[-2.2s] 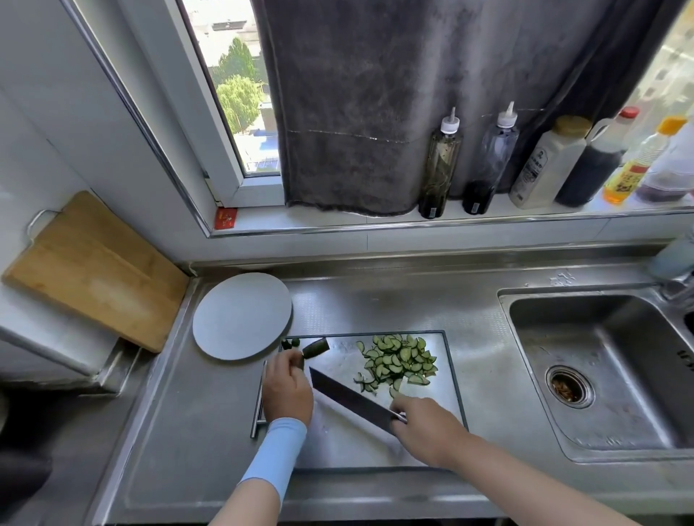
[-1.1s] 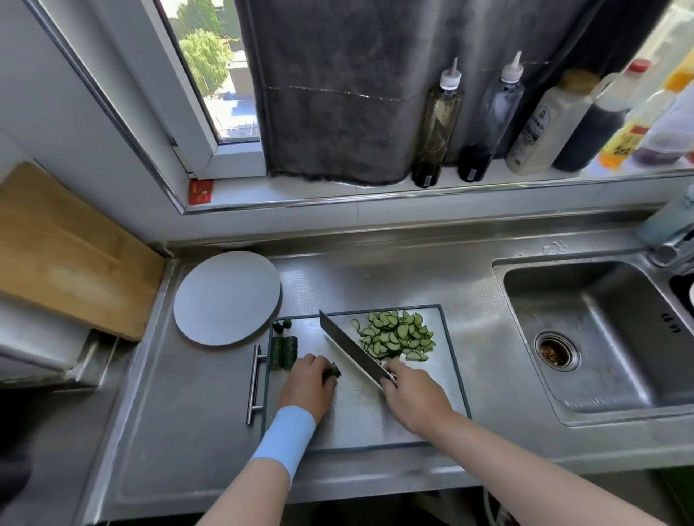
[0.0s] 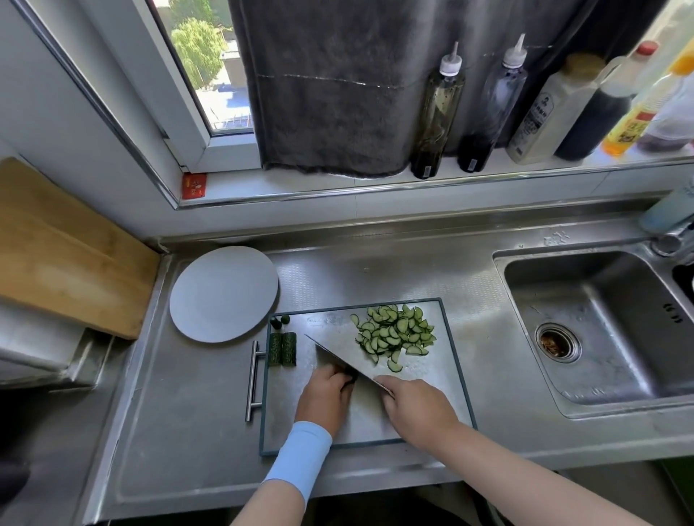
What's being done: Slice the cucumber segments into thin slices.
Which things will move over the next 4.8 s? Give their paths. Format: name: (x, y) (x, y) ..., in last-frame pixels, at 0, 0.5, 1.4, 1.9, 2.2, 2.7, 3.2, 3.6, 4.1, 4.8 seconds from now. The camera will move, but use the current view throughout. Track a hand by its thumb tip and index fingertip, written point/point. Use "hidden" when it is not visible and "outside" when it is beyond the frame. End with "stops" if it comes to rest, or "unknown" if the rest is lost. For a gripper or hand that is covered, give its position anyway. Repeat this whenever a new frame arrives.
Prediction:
right hand: (387, 389)/(372, 372) (387, 394)/(374, 374) (392, 394)/(375, 384) (381, 388)/(364, 379) (397, 404)/(378, 386) (380, 388)/(362, 380) (394, 403)/(376, 391) (388, 395)/(368, 384) (383, 398)/(368, 390) (383, 394)/(364, 385)

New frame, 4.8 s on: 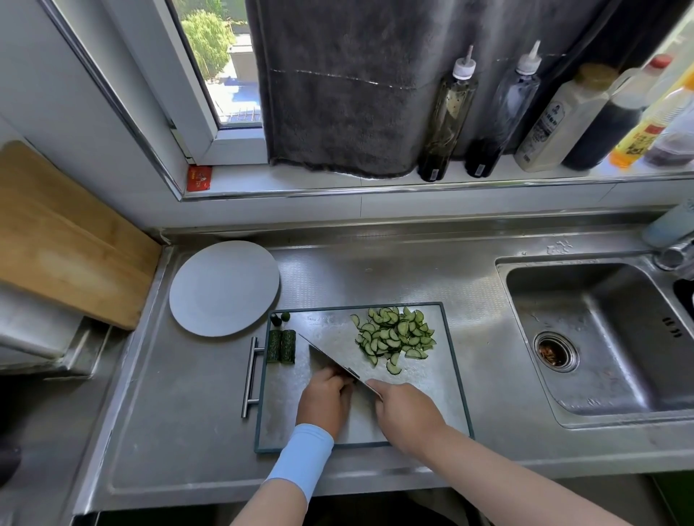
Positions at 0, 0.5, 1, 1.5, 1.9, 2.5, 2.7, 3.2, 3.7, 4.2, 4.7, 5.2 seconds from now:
kitchen cleaver: (345, 369) (350, 380) (346, 374) (347, 379) (353, 381) (345, 375) (353, 382) (342, 373) (345, 380) (346, 377) (344, 379) (349, 384)
right hand: (382, 396)/(363, 386) (391, 409)/(373, 396) (383, 401)/(366, 394) (387, 410)/(374, 404) (393, 411)/(377, 408) (381, 404)/(364, 392) (392, 412)/(374, 405) (379, 401)/(363, 397) (381, 404)/(369, 396) (382, 406)/(367, 405) (380, 408)/(364, 402) (385, 413)/(367, 412)

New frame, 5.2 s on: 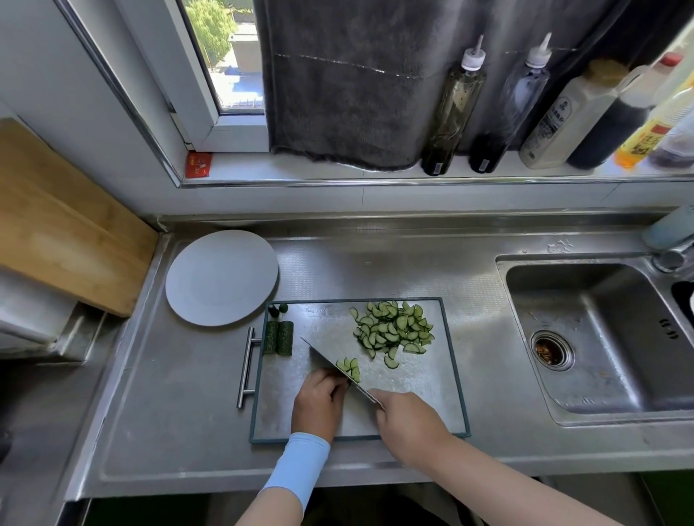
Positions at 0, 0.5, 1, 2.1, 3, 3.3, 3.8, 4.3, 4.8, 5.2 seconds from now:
right hand: (382, 407)/(364, 405) (373, 400)/(354, 390) (381, 409)/(364, 400) (374, 406)/(357, 406) (382, 412)/(372, 415) (380, 406)/(365, 410) (381, 409)/(369, 414) (383, 414)/(378, 430) (377, 407)/(367, 418) (385, 417)/(380, 434)

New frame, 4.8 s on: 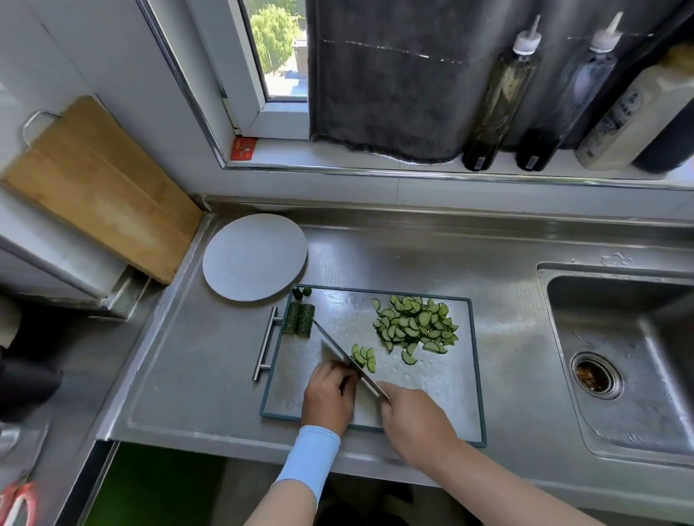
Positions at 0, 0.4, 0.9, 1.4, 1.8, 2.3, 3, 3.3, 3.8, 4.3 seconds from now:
kitchen cleaver: (352, 363) (360, 374) (346, 361) (359, 379) (348, 365) (353, 375) (347, 365) (351, 374) stops
right hand: (387, 398)/(376, 408) (394, 410)/(386, 425) (380, 395)/(368, 403) (394, 414)/(388, 433) (382, 401)/(373, 414) (390, 409)/(390, 429) (381, 400)/(374, 416) (387, 407)/(387, 430) (385, 405)/(379, 423) (384, 408)/(384, 428)

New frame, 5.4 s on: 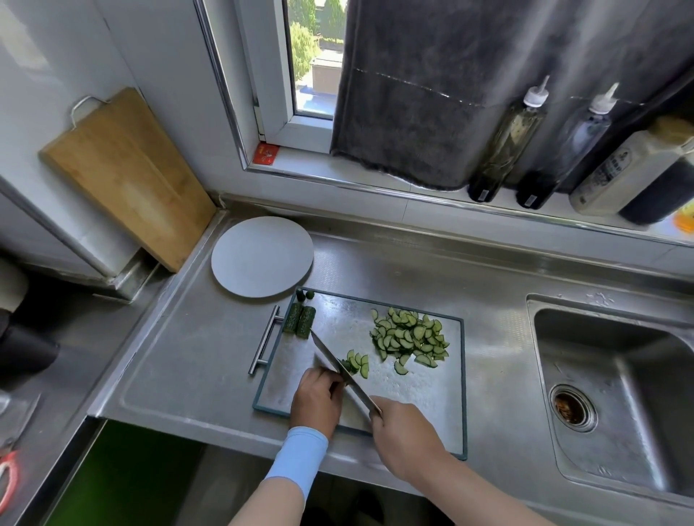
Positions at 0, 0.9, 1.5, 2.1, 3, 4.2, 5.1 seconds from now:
kitchen cleaver: (347, 375) (343, 371) (340, 368) (347, 377) (345, 373) (344, 372) (383, 335)
cucumber segment: (336, 383) (336, 384) (334, 384) (334, 383) (334, 384) (334, 382) (364, 354)
small bunch of cucumber slices: (357, 363) (357, 363) (357, 363) (357, 363) (357, 363) (357, 363) (373, 353)
left hand: (341, 391)/(343, 385) (339, 391)/(342, 386) (338, 390)/(340, 387) (338, 391)/(340, 385) (338, 389)/(340, 383) (337, 389)/(339, 384) (362, 356)/(366, 350)
right hand: (377, 411)/(376, 428) (373, 409)/(371, 425) (371, 405)/(364, 419) (379, 412)/(380, 430) (376, 408)/(378, 427) (375, 406)/(374, 425) (411, 363)/(413, 383)

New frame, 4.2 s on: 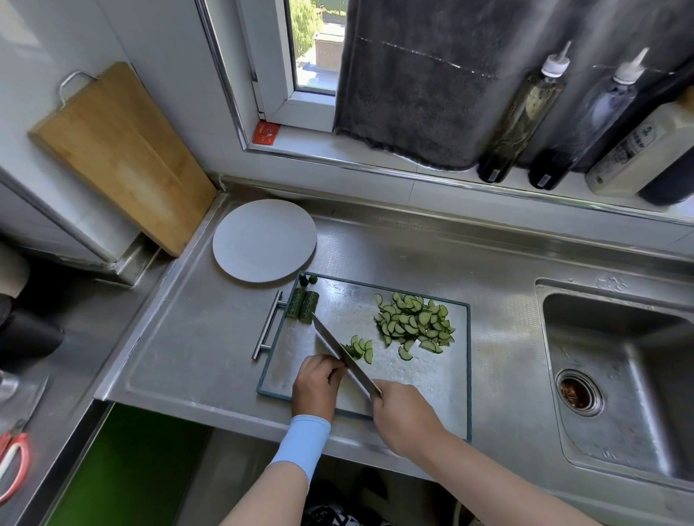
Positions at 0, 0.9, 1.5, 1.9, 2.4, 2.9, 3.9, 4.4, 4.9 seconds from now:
kitchen cleaver: (347, 358) (387, 321) (394, 347) (399, 347) (382, 339) (368, 341) (400, 331) (407, 299) (373, 346)
cucumber segment: (337, 368) (368, 340) hidden hidden hidden hidden hidden hidden hidden
small bunch of cucumber slices: (360, 348) (376, 338) (377, 330) (370, 325) (384, 320) (376, 320) (376, 320) (373, 321) (380, 318)
left hand: (341, 374)/(343, 369) (366, 341)/(370, 336) (378, 343)/(395, 339) (354, 328)/(375, 331) (361, 338)/(385, 327) (323, 308)/(351, 305) (324, 305)/(341, 287) (359, 319)/(362, 295) (321, 308)/(337, 291)
right hand: (379, 392)/(378, 411) (416, 350)/(417, 370) (425, 378)/(424, 369) (425, 356)/(418, 359) (401, 346)/(391, 345) (395, 350)/(388, 346) (437, 348)/(445, 362) (437, 326)/(436, 345) (406, 369)/(409, 388)

